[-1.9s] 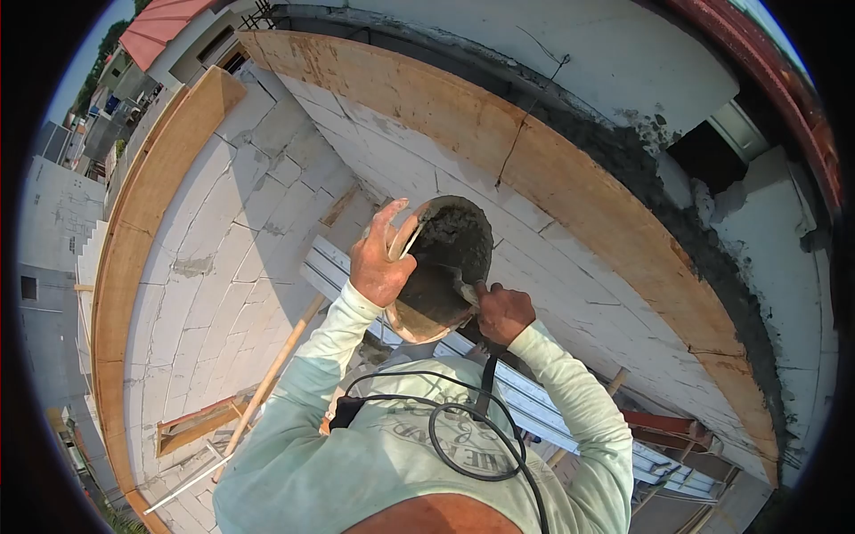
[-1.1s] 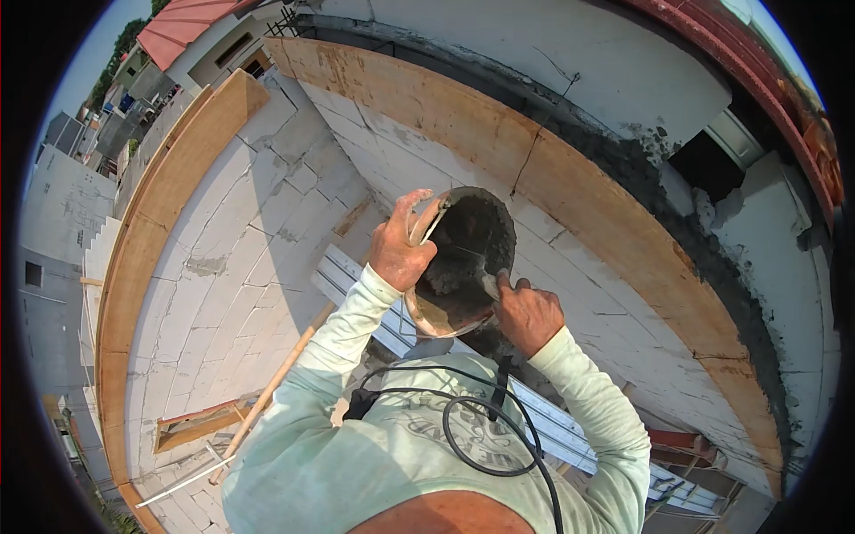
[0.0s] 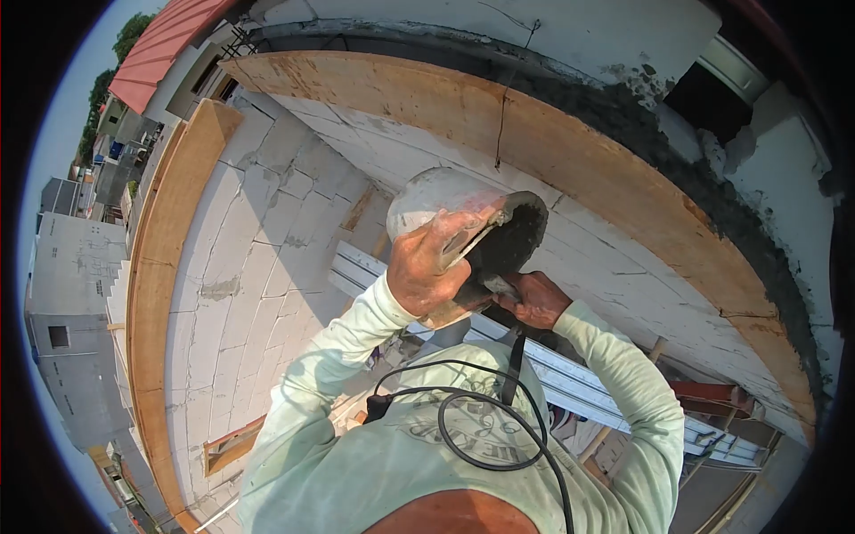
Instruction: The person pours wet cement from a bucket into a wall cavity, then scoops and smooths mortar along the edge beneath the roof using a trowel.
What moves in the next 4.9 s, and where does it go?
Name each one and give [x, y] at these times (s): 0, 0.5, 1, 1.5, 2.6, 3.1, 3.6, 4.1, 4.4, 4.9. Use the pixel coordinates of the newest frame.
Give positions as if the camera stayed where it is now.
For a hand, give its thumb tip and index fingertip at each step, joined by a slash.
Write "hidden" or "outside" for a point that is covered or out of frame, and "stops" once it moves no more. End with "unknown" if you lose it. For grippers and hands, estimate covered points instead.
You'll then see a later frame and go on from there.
mortar bucket: [470, 234] [496, 259] [473, 243] [417, 250] [385, 293] [371, 315] [376, 271] [364, 292] [348, 295] [347, 294]
masonry trowel: [489, 279] [502, 278] [643, 254] [664, 113] [715, 184] [764, 243] [718, 188] [773, 262] [769, 218] [646, 135]
left hand: [455, 254]/[466, 213] [426, 248]/[408, 195] [403, 246]/[373, 203] [358, 261]/[328, 232] [340, 310]/[310, 292] [330, 334]/[304, 318] [325, 292]/[298, 275] [320, 308]/[293, 296] [307, 311]/[280, 302] [309, 317]/[284, 306]
right hand: [498, 298]/[494, 276] [535, 311]/[531, 294] [683, 308]/[679, 286] [694, 185]/[707, 141] [754, 209]/[750, 187] [788, 274]/[785, 250] [751, 215]/[747, 190] [792, 290]/[791, 267] [795, 270]/[794, 248] [682, 154]/[679, 134]

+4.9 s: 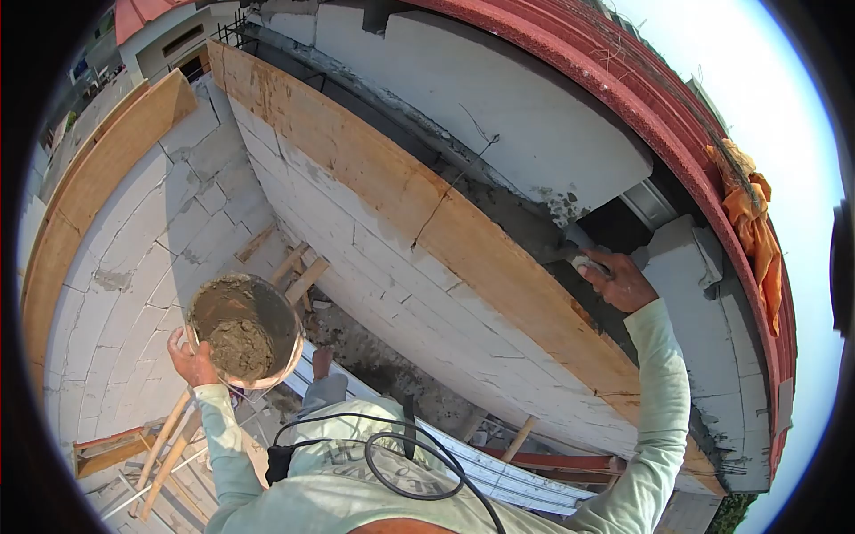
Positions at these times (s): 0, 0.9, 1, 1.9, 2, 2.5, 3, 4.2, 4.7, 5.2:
mortar bucket: [246, 331] [246, 347] [246, 347] [263, 328] [260, 330] [274, 321] [270, 332] [296, 318] [288, 300] [301, 321]
masonry trowel: [553, 248] [557, 225] [536, 230] [555, 243] [569, 253] [548, 226] [609, 295] [603, 297] [612, 306] [676, 387]
left hand: [205, 344]/[183, 325] [208, 351]/[184, 332] [210, 352]/[187, 330] [221, 330]/[201, 305] [218, 333]/[196, 309] [230, 325]/[211, 299] [227, 337]/[210, 311] [250, 316]/[232, 286] [247, 288]/[238, 260] [258, 313]/[240, 286]
right hand: [581, 268]/[582, 251] [592, 243]/[594, 230] [572, 236]/[576, 237] [588, 256]/[588, 254] [599, 267]/[600, 263] [575, 242]/[577, 223] [636, 316]/[639, 294] [631, 312]/[628, 306] [629, 330]/[635, 315] [687, 407]/[691, 396]

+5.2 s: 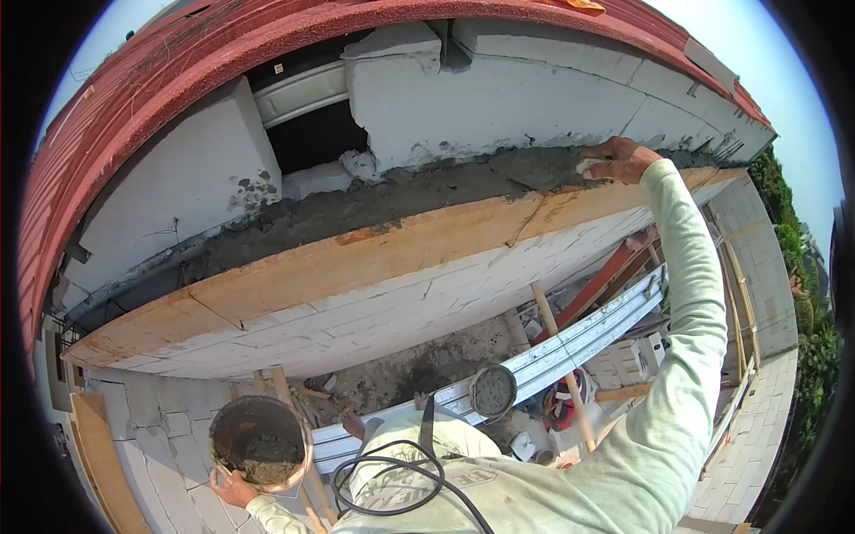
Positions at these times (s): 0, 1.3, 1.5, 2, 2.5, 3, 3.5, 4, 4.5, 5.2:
mortar bucket: [261, 443] [272, 435] [274, 437] [250, 441] [214, 439] [194, 450] [181, 444] stops
masonry trowel: [556, 168] [549, 156] [535, 162] [369, 278] [213, 417] [191, 419] [190, 427] [196, 443] [202, 446] [169, 414]
left hand: [234, 468]/[212, 465] [241, 467]/[212, 464] [245, 471]/[216, 469] [229, 465]/[201, 460] [209, 468]/[181, 463] [193, 475]/[167, 471] [177, 470]/[154, 468] [169, 469]/[147, 468] [169, 470]/[148, 469] [173, 462]/[152, 461]
right hand: [587, 172]/[586, 156] [588, 175]/[584, 145] [580, 177]/[573, 148] [424, 312]/[427, 286] [233, 414]/[222, 399] [214, 413]/[195, 399] [210, 416]/[192, 403] [213, 429]/[193, 419] [217, 429]/[197, 420] [192, 412]/[171, 397]

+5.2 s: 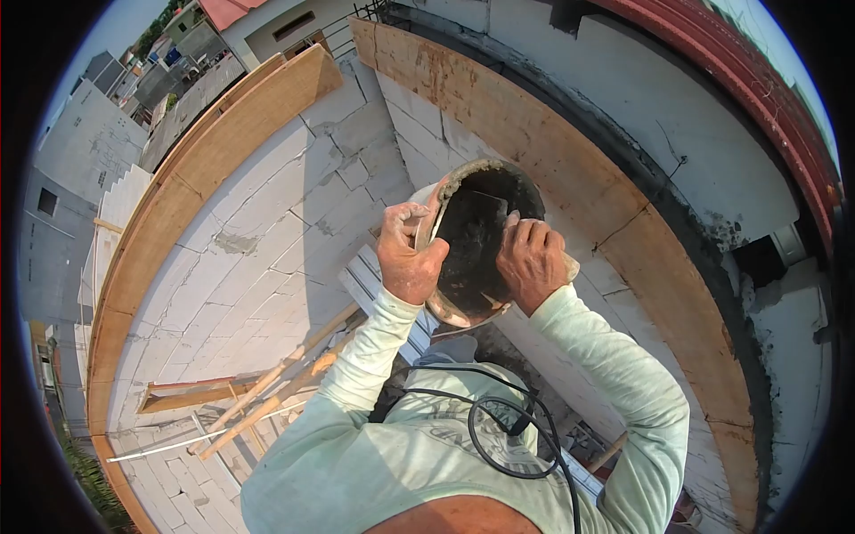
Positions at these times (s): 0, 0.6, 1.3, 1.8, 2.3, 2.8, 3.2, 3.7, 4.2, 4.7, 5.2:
mortar bucket: [477, 242] [488, 241] [501, 264] [487, 269] [476, 282] [452, 279] [435, 274] [430, 271] [415, 286] [407, 279] [406, 258]
masonry trowel: [494, 214] [519, 248] [480, 294] [586, 336] [649, 392] [679, 322] [717, 232] [724, 253] [704, 238] [711, 249] [693, 223]
left hand: [431, 240]/[415, 209] [450, 246]/[444, 214] [439, 264]/[417, 225] [428, 258]/[408, 228] [425, 264]/[409, 242] [404, 272]/[388, 250] [388, 269]/[373, 250] [381, 268]/[369, 250] [374, 284]/[358, 268] [365, 276]/[351, 261] [367, 257]/[354, 241]
right hand: [522, 248]/[526, 215] [535, 262]/[538, 250] [514, 320]/[515, 304] [617, 376]/[615, 355] [666, 429]/[666, 418] [702, 371]/[696, 363] [723, 283]/[740, 259] [752, 283]/[747, 285] [733, 258]/[729, 259] [736, 272]/[736, 263] [721, 239]/[720, 234]

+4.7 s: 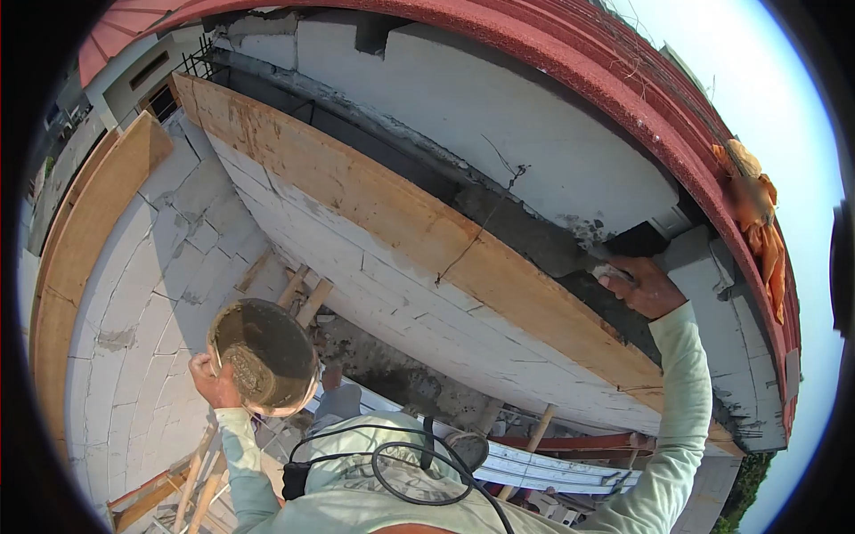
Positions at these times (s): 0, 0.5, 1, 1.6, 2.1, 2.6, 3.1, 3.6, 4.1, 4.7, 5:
mortar bucket: [263, 356] [256, 335] [237, 299] [244, 278] [285, 282] [311, 297] [340, 301] [351, 303] [350, 306] [345, 304] [342, 306]
masonry trowel: [569, 258] [541, 236] [585, 262] [586, 303] [304, 271] [331, 295] [359, 321] [375, 334] [368, 315] [381, 297] [368, 327]
left hand: [224, 364]/[206, 354] [221, 343]/[204, 331] [197, 306]/[180, 292] [209, 283]/[193, 266] [252, 289]/[237, 266] [267, 297]/[253, 273] [293, 298]/[275, 268] [299, 298]/[281, 266] [295, 302]/[280, 272] [303, 303]/[285, 273] [313, 319]/[296, 297]
right hand: [603, 278]/[603, 264] [578, 250]/[578, 240] [613, 286]/[612, 272] [607, 353]/[617, 341] [326, 294]/[327, 268] [352, 322]/[360, 296] [385, 345]/[389, 322] [405, 359]/[407, 333] [399, 344]/[401, 315] [403, 328]/[408, 300] [389, 344]/[391, 326]

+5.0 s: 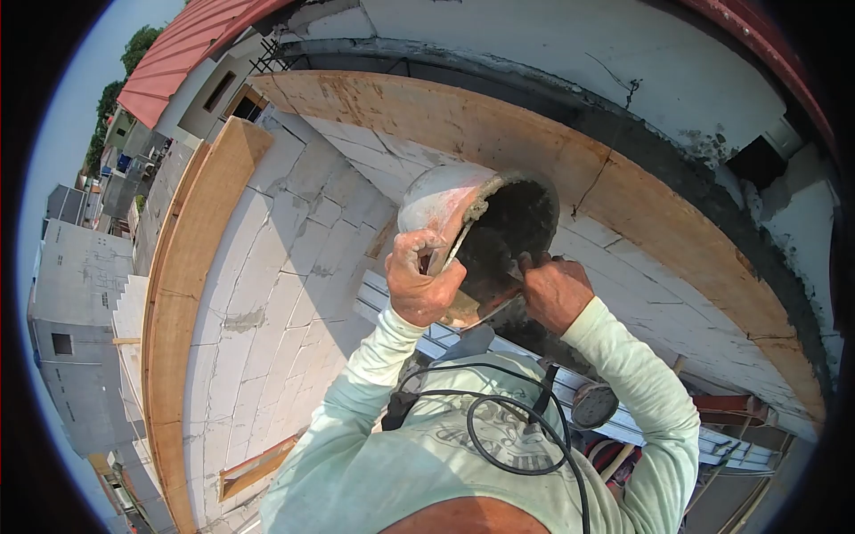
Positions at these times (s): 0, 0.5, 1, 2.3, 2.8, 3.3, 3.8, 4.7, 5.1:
mortar bucket: [481, 240] [482, 234] [419, 253] [421, 353] [469, 328] [589, 317] [623, 339] [615, 367] [645, 412]
masonry trowel: [508, 264] [479, 281] [734, 242] [764, 242] [797, 292] [694, 360] [651, 360] [632, 372] [668, 433]
left hand: [452, 258]/[432, 236] [427, 243]/[399, 216] [363, 266]/[339, 253] [381, 362]/[363, 357] [422, 338]/[402, 330] [554, 312]/[539, 297] [618, 325]/[611, 305] [631, 326]/[621, 315] [644, 347]/[638, 333]
right hand: [530, 280]/[532, 261] [523, 312]/[517, 293] [744, 327]/[754, 294] [793, 269]/[786, 247] [817, 328]/[821, 304] [688, 398]/[692, 386] [630, 395]/[643, 391] [609, 400]/[623, 398] [645, 437]/[647, 438]

